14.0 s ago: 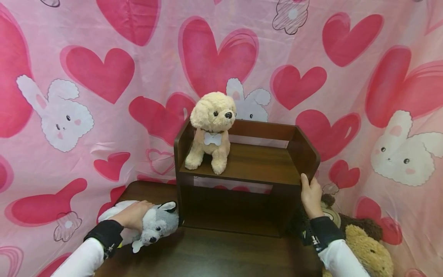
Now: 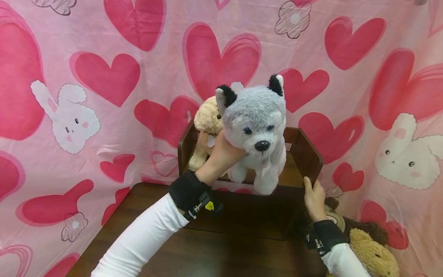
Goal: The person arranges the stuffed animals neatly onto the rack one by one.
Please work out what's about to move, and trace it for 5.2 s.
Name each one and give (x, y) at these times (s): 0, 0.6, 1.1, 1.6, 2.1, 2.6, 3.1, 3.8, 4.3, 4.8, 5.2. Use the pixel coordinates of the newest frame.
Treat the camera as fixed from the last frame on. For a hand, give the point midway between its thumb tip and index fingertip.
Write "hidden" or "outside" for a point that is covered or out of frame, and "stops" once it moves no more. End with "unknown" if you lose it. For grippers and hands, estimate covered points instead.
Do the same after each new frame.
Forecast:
grey and white husky plush: hidden (266, 132) (269, 134) (271, 137) (272, 139) (268, 141) stops

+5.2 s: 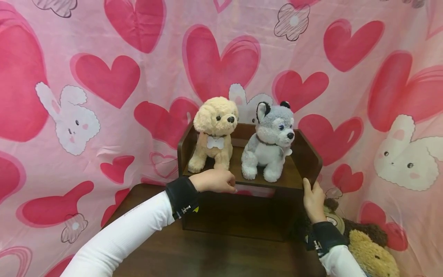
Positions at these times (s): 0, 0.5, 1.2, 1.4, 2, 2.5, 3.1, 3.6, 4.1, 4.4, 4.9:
left hand: (234, 192) (222, 202) (206, 202) (201, 199) (182, 189) (174, 182) (177, 176) (181, 173) (183, 169) unknown

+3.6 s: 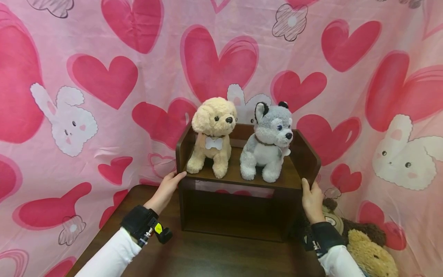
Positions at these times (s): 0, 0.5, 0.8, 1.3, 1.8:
right hand: (308, 180) (307, 180) (307, 181) (307, 186) (308, 190)

